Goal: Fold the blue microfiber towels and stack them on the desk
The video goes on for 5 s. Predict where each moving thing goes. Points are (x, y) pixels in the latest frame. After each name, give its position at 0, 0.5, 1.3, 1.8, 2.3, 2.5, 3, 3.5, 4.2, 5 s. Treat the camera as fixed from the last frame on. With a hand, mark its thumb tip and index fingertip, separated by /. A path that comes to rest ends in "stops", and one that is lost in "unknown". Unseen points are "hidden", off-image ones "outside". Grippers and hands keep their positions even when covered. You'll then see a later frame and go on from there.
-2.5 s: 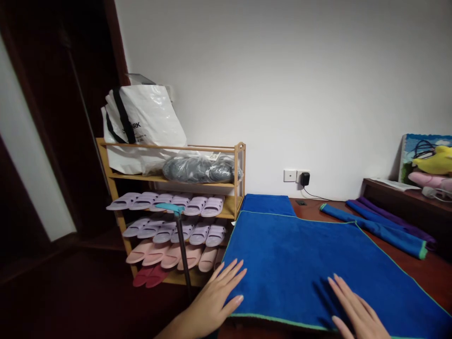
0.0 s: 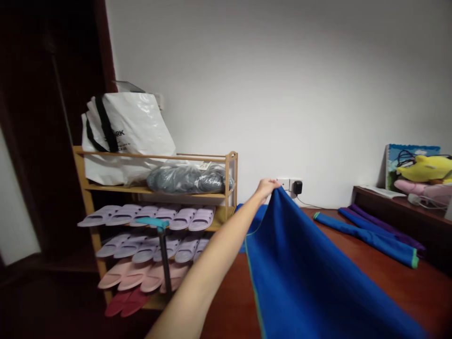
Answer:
blue microfiber towel with green trim: (311, 278) (315, 248) (290, 246) (286, 230) (303, 278) (310, 320) (282, 290) (274, 265) (271, 281) (273, 289)
left hand: (282, 186)/(279, 186) (238, 165)/(237, 161) (221, 190)/(219, 191) (216, 176)/(216, 180) (197, 197)/(199, 201) (193, 210)/(197, 216) (227, 218)/(227, 224) unknown

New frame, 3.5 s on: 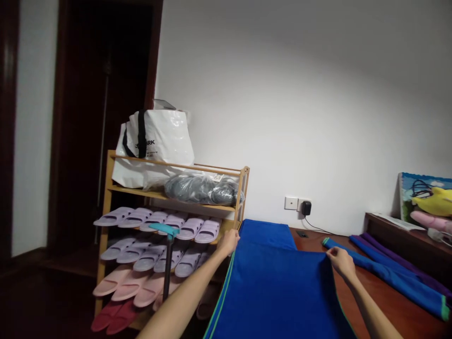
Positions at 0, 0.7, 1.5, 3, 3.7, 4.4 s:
blue microfiber towel with green trim: (281, 292) (277, 309) (280, 321) outside outside outside
folded plain blue towel: (267, 234) (267, 234) (267, 234) (277, 250) (280, 254) (283, 261)
right hand: (327, 251)/(329, 255) (302, 270)/(304, 259) (310, 277)/(313, 266) (328, 303)/(328, 285) (335, 316)/(335, 295) (350, 326)/(345, 301)

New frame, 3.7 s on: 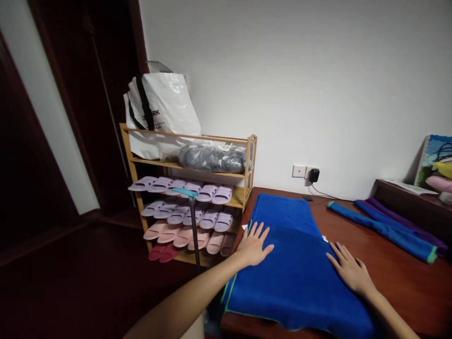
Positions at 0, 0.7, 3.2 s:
blue microfiber towel with green trim: (291, 278) (291, 276) (294, 266)
right hand: (328, 256)/(330, 243) (340, 262)/(339, 247) (358, 254)/(346, 256)

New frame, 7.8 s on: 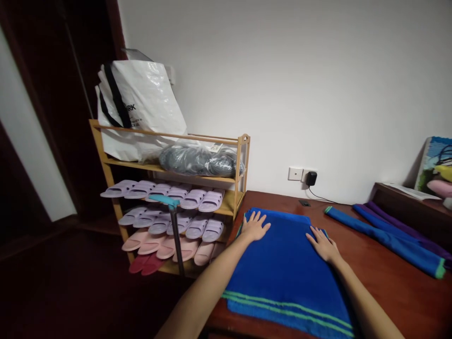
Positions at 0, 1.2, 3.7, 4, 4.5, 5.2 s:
blue microfiber towel with green trim: (286, 264) (288, 262) (281, 218) stops
folded plain blue towel: (284, 215) (284, 217) (281, 197) stops
narrow rolled blue towel with green trim: (387, 240) (387, 240) (379, 250) (385, 282) (348, 296) (325, 306)
left hand: (270, 224)/(265, 216) (259, 293)/(265, 266) (264, 228)/(265, 217) (268, 233)/(268, 223) (312, 319)/(316, 280) (275, 326)/(285, 290)
right hand: (309, 236)/(311, 228) (320, 298)/(318, 271) (374, 263)/(379, 270) (382, 283)/(398, 296) (325, 286)/(328, 294) (344, 329)/(334, 289)

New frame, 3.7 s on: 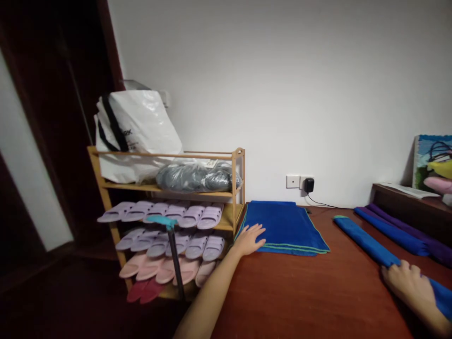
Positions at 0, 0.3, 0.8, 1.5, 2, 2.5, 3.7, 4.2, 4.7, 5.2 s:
narrow rolled blue towel with green trim: (385, 256) (394, 292) (350, 313) (329, 326) (309, 315) (309, 303) outside (315, 307) (330, 329) outside
left hand: (265, 240)/(266, 229) (270, 246)/(269, 235) outside/(320, 295) outside/(289, 309) (259, 326)/(269, 285) (257, 317)/(268, 280) outside/(239, 327) (272, 221)/(274, 215) (325, 284)/(324, 260) (329, 311)/(319, 272)
right hand: (382, 270)/(389, 278) (392, 293)/(411, 306) (330, 302)/(335, 309) outside/(341, 303) (350, 324)/(339, 287) (354, 308)/(354, 275) outside unknown

